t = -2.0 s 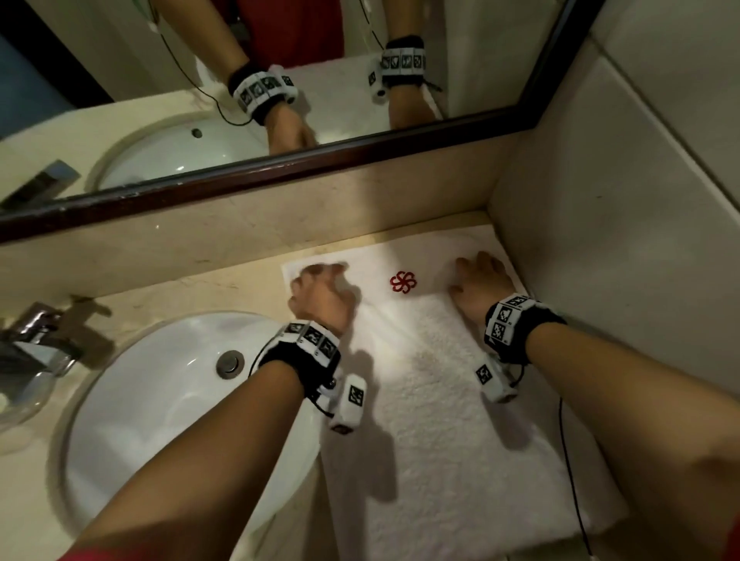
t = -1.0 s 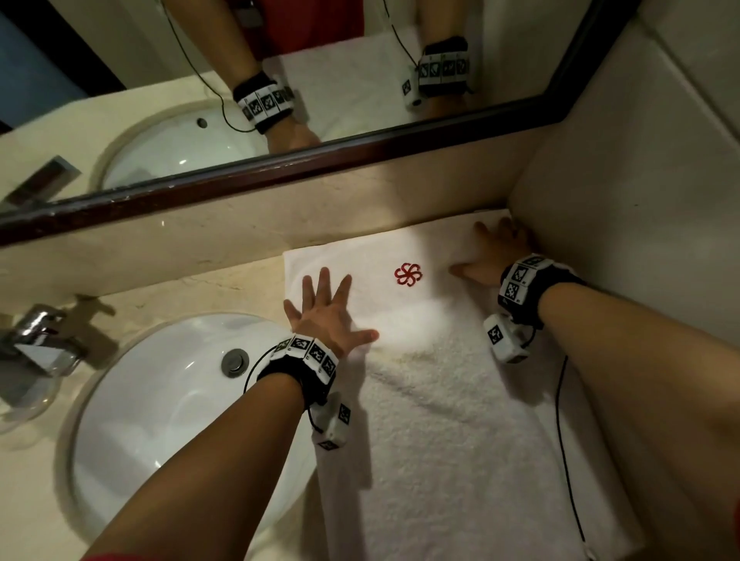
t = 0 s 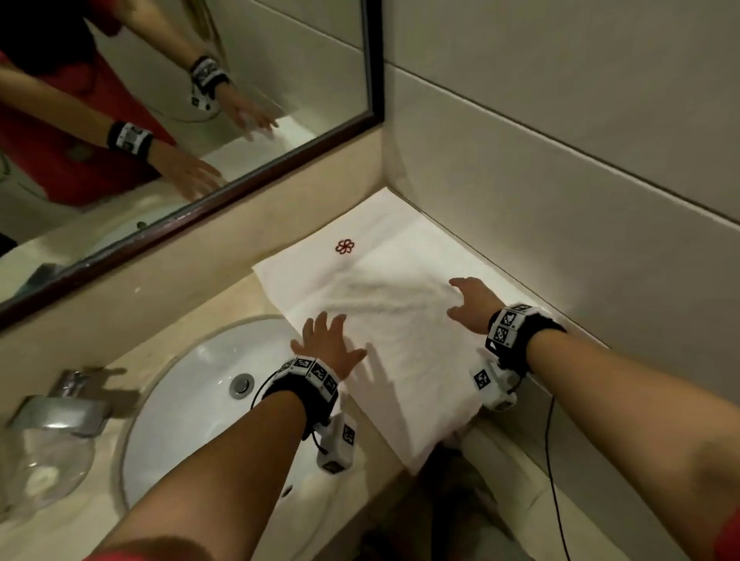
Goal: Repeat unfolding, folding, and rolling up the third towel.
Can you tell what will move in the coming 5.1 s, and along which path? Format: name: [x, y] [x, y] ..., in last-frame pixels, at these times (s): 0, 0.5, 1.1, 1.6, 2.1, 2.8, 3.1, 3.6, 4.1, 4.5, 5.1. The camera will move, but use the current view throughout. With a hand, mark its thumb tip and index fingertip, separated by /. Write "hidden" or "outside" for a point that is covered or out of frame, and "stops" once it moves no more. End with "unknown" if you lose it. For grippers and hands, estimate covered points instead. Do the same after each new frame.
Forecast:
white towel with red flower emblem: [393, 318] [393, 318] [393, 318] [393, 318] [393, 318] [398, 313] [396, 314] [398, 313] [409, 307] [411, 303] [422, 294]
left hand: [364, 347]/[341, 313] [429, 417]/[413, 364] [427, 444]/[411, 378] [418, 411]/[407, 385] [373, 403]/[370, 387] [361, 395]/[351, 375] [359, 400]/[349, 374] [341, 383]/[354, 378] [362, 369]/[368, 365] [380, 345]/[375, 350] [416, 311]/[409, 315]
right hand: [448, 309]/[453, 279] [512, 376]/[522, 355] [503, 368]/[515, 334] [510, 378]/[517, 352] [473, 444]/[469, 440] [408, 467]/[409, 478] [409, 462]/[408, 467] [426, 480]/[423, 484] [470, 480]/[472, 481] [482, 453]/[488, 460] [518, 411]/[527, 425]

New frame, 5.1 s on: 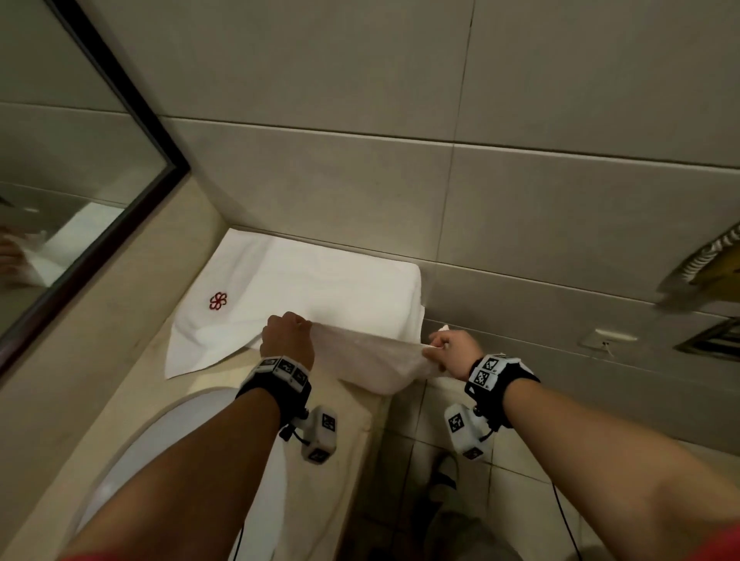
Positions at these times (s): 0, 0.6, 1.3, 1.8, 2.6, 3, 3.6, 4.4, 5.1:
white towel with red flower emblem: [310, 303] [328, 300] [343, 295] [348, 296] [347, 303] [317, 290] [316, 289] [310, 287] [296, 281]
left hand: [303, 320]/[301, 327] [321, 279]/[316, 286] [339, 251]/[334, 257] [344, 245]/[341, 248] [349, 252]/[342, 247] [361, 278]/[354, 275] [353, 295]/[346, 298] [346, 291]/[342, 290] [266, 292]/[262, 292]
right hand: [423, 351]/[434, 358] [438, 324]/[440, 324] [452, 282]/[456, 291] [451, 278]/[451, 285] [448, 292]/[449, 296] [427, 304]/[429, 304] [414, 292]/[416, 294] [421, 284]/[417, 284] [338, 251]/[332, 248]

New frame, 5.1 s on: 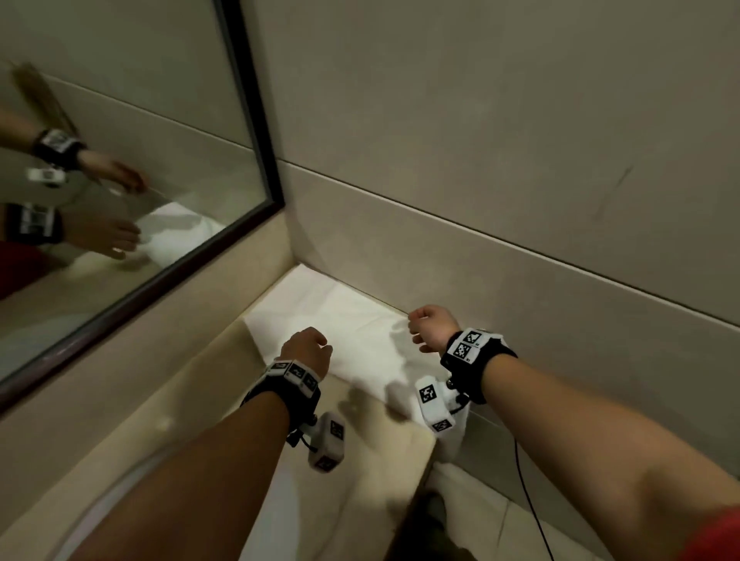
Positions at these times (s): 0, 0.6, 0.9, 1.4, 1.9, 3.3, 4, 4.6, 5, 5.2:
white towel with red flower emblem: [358, 341] [358, 341] [350, 337] [356, 322] [353, 322] [341, 333] [343, 333] stops
left hand: [327, 345]/[324, 344] [277, 359]/[275, 355] [281, 354]/[280, 351] [268, 313]/[276, 304] [253, 316]/[263, 320] [244, 316]/[241, 312] [245, 310]/[240, 316] [269, 312]/[272, 329] [281, 309]/[280, 325] [284, 306]/[275, 320]
right hand: [410, 327]/[406, 322] [333, 311]/[327, 310] [323, 314]/[318, 314] [304, 320]/[300, 305] [314, 273]/[324, 278] [315, 281]/[297, 284] [313, 283]/[309, 283] [292, 321]/[280, 315] [299, 326]/[282, 322] [299, 328]/[280, 322]

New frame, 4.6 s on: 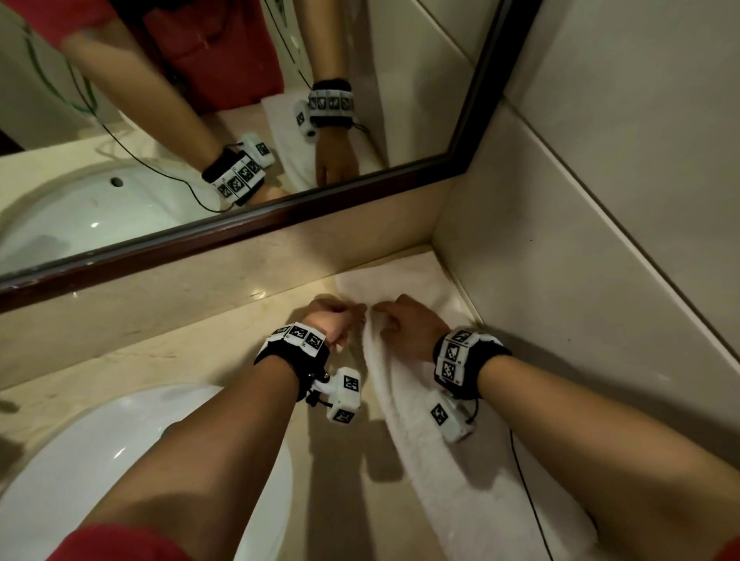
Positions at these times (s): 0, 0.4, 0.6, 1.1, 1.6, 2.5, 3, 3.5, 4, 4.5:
white towel with red flower emblem: [439, 411] [441, 408] [443, 407] [440, 405] [440, 405] [436, 412] [429, 402] [423, 402] [423, 395] [423, 396]
left hand: [364, 303]/[356, 325] [379, 309]/[367, 323] [384, 309]/[366, 313] [358, 313]/[350, 329] [358, 313]/[350, 325] [354, 284]/[343, 276] [371, 289]/[365, 270] [352, 287]/[343, 269] [347, 273]/[344, 273] [341, 274]/[339, 266]
right hand: [384, 330]/[375, 309] [388, 340]/[372, 319] [387, 341]/[370, 317] [400, 337]/[388, 310] [411, 331]/[416, 325] [463, 345]/[463, 340] [469, 356]/[472, 350] [447, 332]/[444, 308] [425, 319]/[418, 293] [424, 325]/[418, 288]

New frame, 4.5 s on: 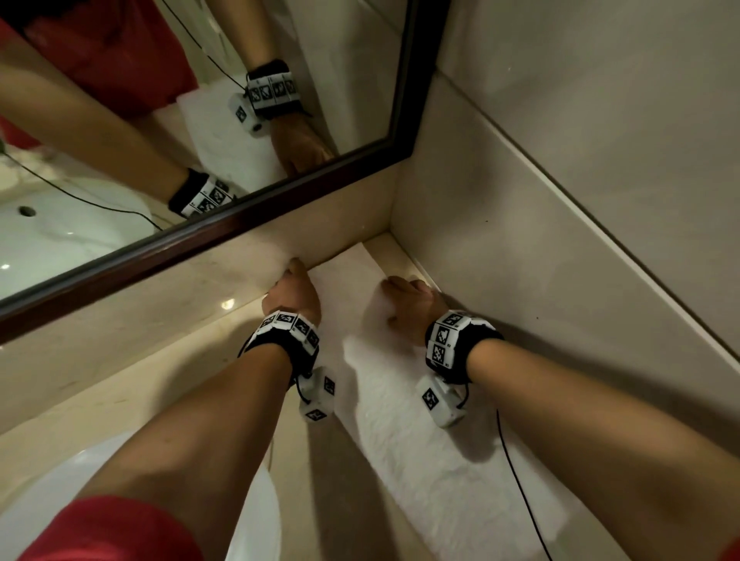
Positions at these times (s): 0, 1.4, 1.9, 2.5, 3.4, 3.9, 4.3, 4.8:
white towel with red flower emblem: [402, 393] [415, 402] [416, 404] [408, 408] [403, 415] [389, 434] stops
left hand: [299, 280]/[297, 272] [414, 379]/[387, 311] [415, 376]/[383, 308] [367, 344]/[339, 309] [382, 361]/[345, 324] [361, 390]/[330, 345] [299, 400]/[289, 385] [323, 426]/[301, 424]
right hand: [394, 319]/[384, 282] [474, 387]/[473, 372] [490, 383]/[477, 374] [412, 353]/[395, 332] [399, 378]/[391, 335] [380, 406]/[375, 361] [409, 363]/[418, 349] [418, 369]/[427, 358]

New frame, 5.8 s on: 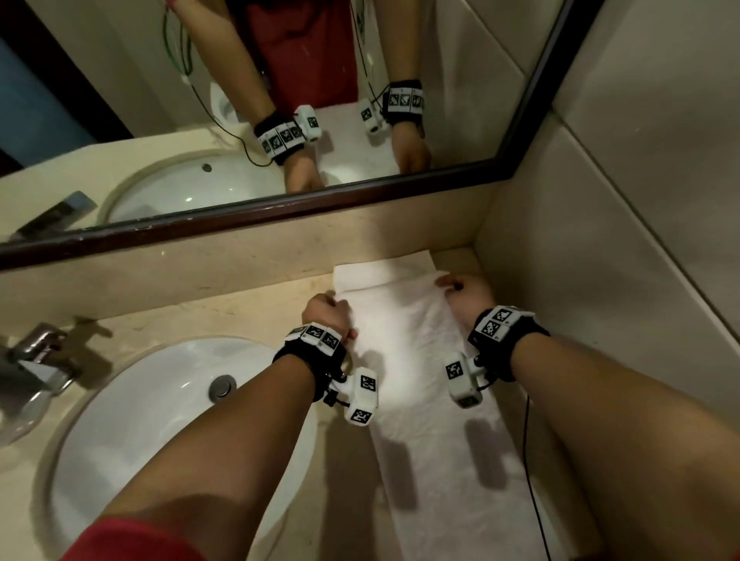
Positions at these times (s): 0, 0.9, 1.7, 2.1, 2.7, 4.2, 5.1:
white towel with red flower emblem: [425, 399] [425, 410] [427, 445] [427, 445] [436, 452] [450, 477] [436, 446]
left hand: [338, 303]/[338, 299] [349, 322]/[338, 311] [384, 446]/[375, 455] [412, 532]/[410, 543] outside outside outside
right hand: [453, 290]/[435, 284] [440, 318]/[441, 295] [509, 460]/[517, 428] [543, 525]/[544, 488] outside outside [539, 547]/[544, 541]

